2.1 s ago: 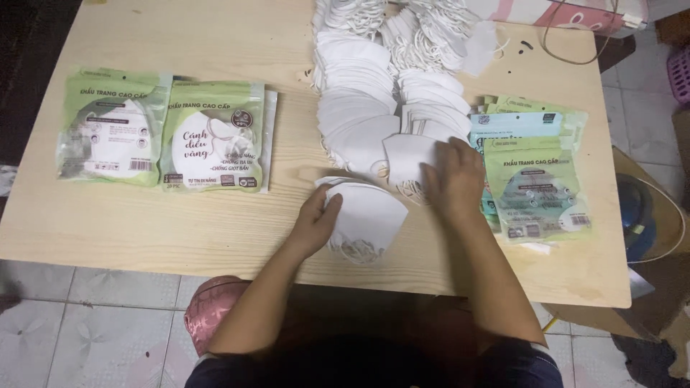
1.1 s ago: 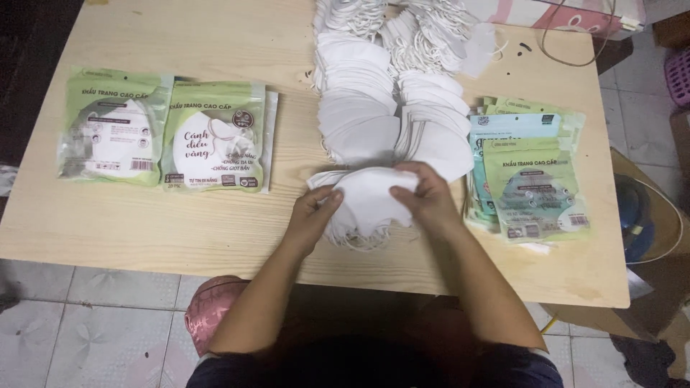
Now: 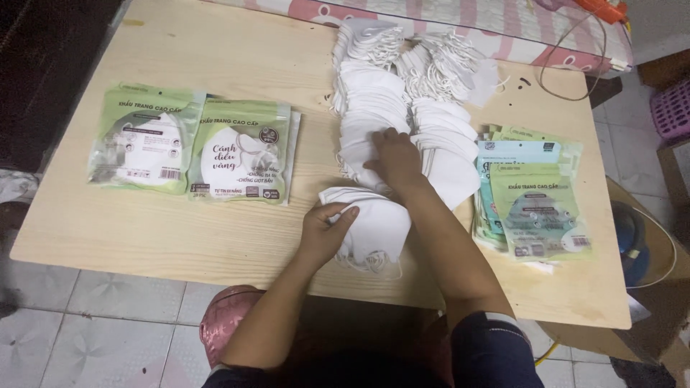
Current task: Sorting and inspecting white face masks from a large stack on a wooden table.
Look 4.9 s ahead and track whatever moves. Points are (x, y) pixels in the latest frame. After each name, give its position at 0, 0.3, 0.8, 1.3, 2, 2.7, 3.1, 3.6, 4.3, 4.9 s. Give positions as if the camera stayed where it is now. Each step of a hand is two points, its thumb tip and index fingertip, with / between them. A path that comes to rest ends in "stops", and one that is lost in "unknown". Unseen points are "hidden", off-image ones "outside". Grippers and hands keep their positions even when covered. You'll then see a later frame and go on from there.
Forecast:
stack of white face masks: (372, 226) (375, 230) (375, 231) (377, 233) (383, 235) (383, 236) (383, 235) (375, 233) stops
bunch of white face masks: (367, 154) (368, 157) (370, 155) (402, 161) (451, 183) (455, 177) stops
white face mask: hidden hidden hidden hidden (446, 208) (446, 208) (443, 212) (452, 224) (394, 248) (421, 246)
left hand: (355, 207)/(358, 206) (357, 209)/(362, 209) (357, 209)/(362, 211) (360, 211)/(366, 213) (364, 218)/(368, 217) (366, 217)/(369, 215) (366, 217)/(370, 215) (363, 213)/(368, 214) (362, 217)/(374, 216) (365, 212)/(374, 208)
right hand: (366, 166)/(375, 139) (379, 164)/(379, 139) (373, 169)/(393, 112) (407, 171)/(427, 135) (449, 203)/(457, 186) (451, 202)/(451, 184) (452, 206)/(455, 195) (472, 213)/(486, 193) (397, 227)/(399, 214) (426, 221)/(429, 212)

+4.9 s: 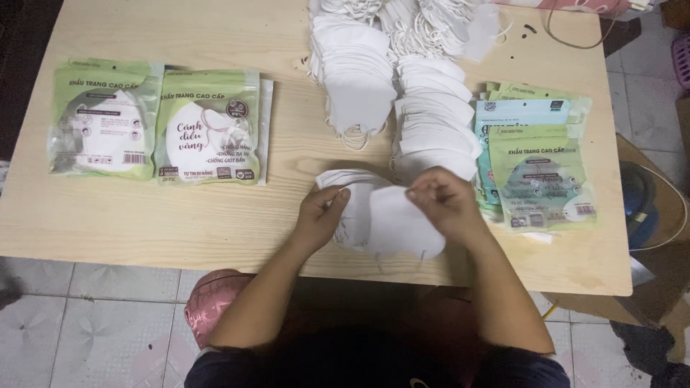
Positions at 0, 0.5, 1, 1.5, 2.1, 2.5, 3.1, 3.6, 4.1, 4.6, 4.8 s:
stack of white face masks: (354, 207) (365, 212) (369, 215) (372, 219) (376, 227) (377, 229) (372, 214) (373, 214) (365, 198) (371, 161) (369, 159)
white face mask: (404, 222) (375, 219) (373, 220) hidden hidden hidden hidden hidden hidden hidden hidden
white face mask: (438, 160) (438, 160) (438, 160) (438, 160) (438, 160) (438, 160) (438, 160) (442, 164) (440, 185) (380, 167) (377, 165)
left hand: (344, 187)/(355, 182) (353, 198)/(360, 204) (356, 198)/(363, 197) (363, 210)/(369, 207) (374, 215)/(368, 187) (376, 217)/(387, 204) (356, 205)/(365, 199) (361, 206)/(369, 200) (362, 190)/(368, 182) (357, 140)/(366, 138) (357, 134)/(364, 132)
right hand: (409, 194)/(411, 185) (383, 194)/(384, 187) (374, 202)/(378, 187) (373, 216)/(374, 201) (371, 205)/(376, 198) (371, 206)/(378, 193) (437, 174)/(442, 149) (448, 164)/(454, 146) (442, 165)/(453, 134) (383, 154)/(385, 130) (380, 148)/(384, 126)

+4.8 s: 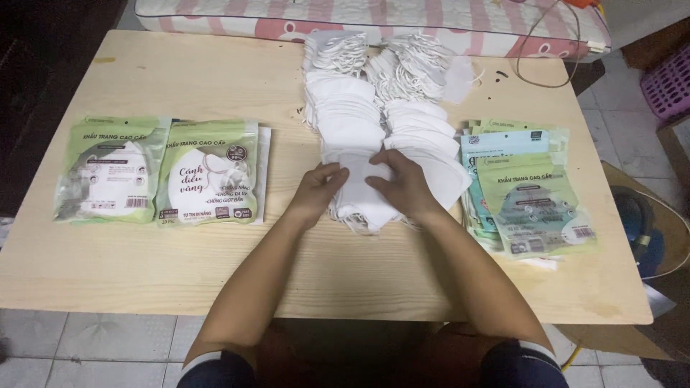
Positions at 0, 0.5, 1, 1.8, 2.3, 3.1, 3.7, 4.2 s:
stack of white face masks: (361, 194) (350, 183) (354, 177) (352, 165) stops
white face mask: (367, 194) (360, 189) (371, 187) (381, 255) (379, 250) (372, 242) (364, 235) hidden
white face mask: hidden hidden hidden (428, 179) (428, 179) (416, 186) (428, 192) (382, 242)
left hand: (347, 169)/(354, 168) (337, 150)/(345, 150) (335, 156)/(348, 153) (354, 228)/(371, 240) (355, 231)/(372, 239) (350, 227)/(364, 226) (340, 225)/(352, 221) (347, 221)/(362, 215)
right hand: (369, 181)/(372, 160) (364, 175)/(366, 166) (369, 168)/(375, 158) (381, 235)/(379, 220) (384, 240)/(382, 227) (416, 195)/(426, 166) (442, 184)/(444, 179) (382, 226)/(382, 222)

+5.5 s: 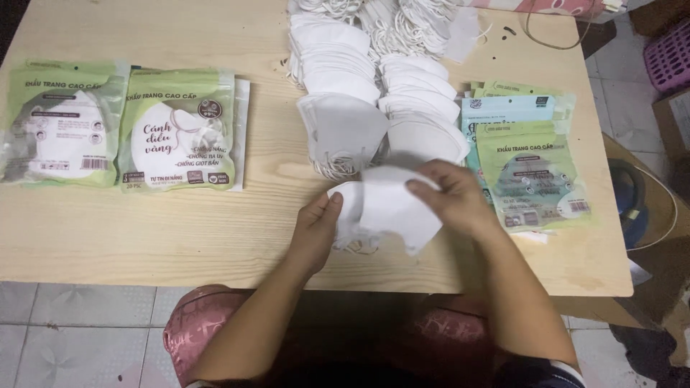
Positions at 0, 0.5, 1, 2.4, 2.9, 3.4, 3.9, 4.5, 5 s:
stack of white face masks: (350, 216) (369, 220) stops
white face mask: (399, 207) (374, 220) hidden hidden hidden hidden hidden hidden hidden
white face mask: hidden (427, 148) (416, 152) (427, 155) (374, 216) hidden hidden hidden hidden
white face mask: hidden hidden hidden hidden (418, 148) (418, 148) (418, 148) (411, 153) (423, 166)
right hand: (412, 186)/(411, 177) (377, 200)/(378, 197) (420, 165)/(432, 132) (426, 172)/(439, 158) (368, 214)/(378, 207) (399, 171)/(405, 153) (420, 168)/(437, 130) (421, 167)/(434, 132) (435, 178)/(451, 150)

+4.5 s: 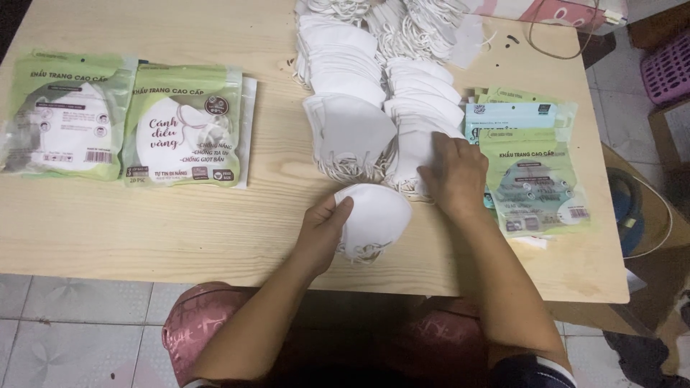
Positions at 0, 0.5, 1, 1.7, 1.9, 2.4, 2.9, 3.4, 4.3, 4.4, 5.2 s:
white face mask: (420, 155) (436, 167) (378, 222) hidden hidden hidden hidden hidden hidden hidden hidden
white face mask: hidden hidden (422, 148) (422, 148) (422, 148) (418, 157) (388, 211) (375, 223) hidden hidden hidden
white face mask: hidden hidden hidden hidden hidden hidden (430, 149) (430, 149) (421, 159) (426, 156) (381, 212)
right hand: (425, 170)/(439, 136) (440, 181)/(455, 154) (376, 216)/(380, 209) (411, 162)/(418, 149) (424, 165)/(440, 134) (441, 155)/(445, 145) (400, 195)/(401, 196) (385, 204)/(385, 202) (426, 169)/(437, 157) (438, 164)/(450, 152) (386, 202)/(391, 200)

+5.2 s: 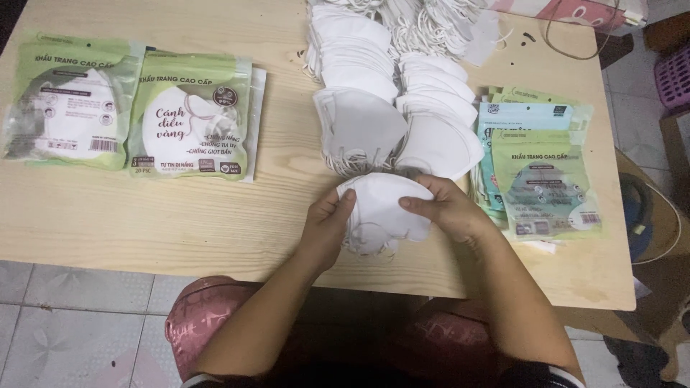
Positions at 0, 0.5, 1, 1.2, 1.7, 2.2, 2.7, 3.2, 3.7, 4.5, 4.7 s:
white face mask: (442, 145) (442, 145) (442, 145) (442, 145) (442, 145) (443, 152) (454, 181) (397, 218) hidden hidden hidden
white face mask: hidden hidden hidden hidden hidden hidden hidden (443, 149) (443, 149) (435, 171) (397, 204)
left hand: (349, 187)/(361, 180) (355, 195)/(364, 192) (364, 204)/(367, 177) (362, 210)/(375, 204) (361, 207)/(375, 202) (361, 208)/(376, 202) (368, 204)/(375, 196) (352, 199)/(361, 198) (352, 200)/(359, 197) (346, 198)/(356, 199) (346, 191)/(360, 196)
right hand: (395, 198)/(400, 196) (383, 206)/(388, 199) (390, 210)/(394, 196) (403, 187)/(407, 177) (437, 166)/(456, 133) (436, 162)/(450, 144) (435, 195)/(442, 168) (394, 217)/(390, 195) (436, 169)/(459, 133) (460, 162)/(462, 155) (417, 186)/(420, 181)

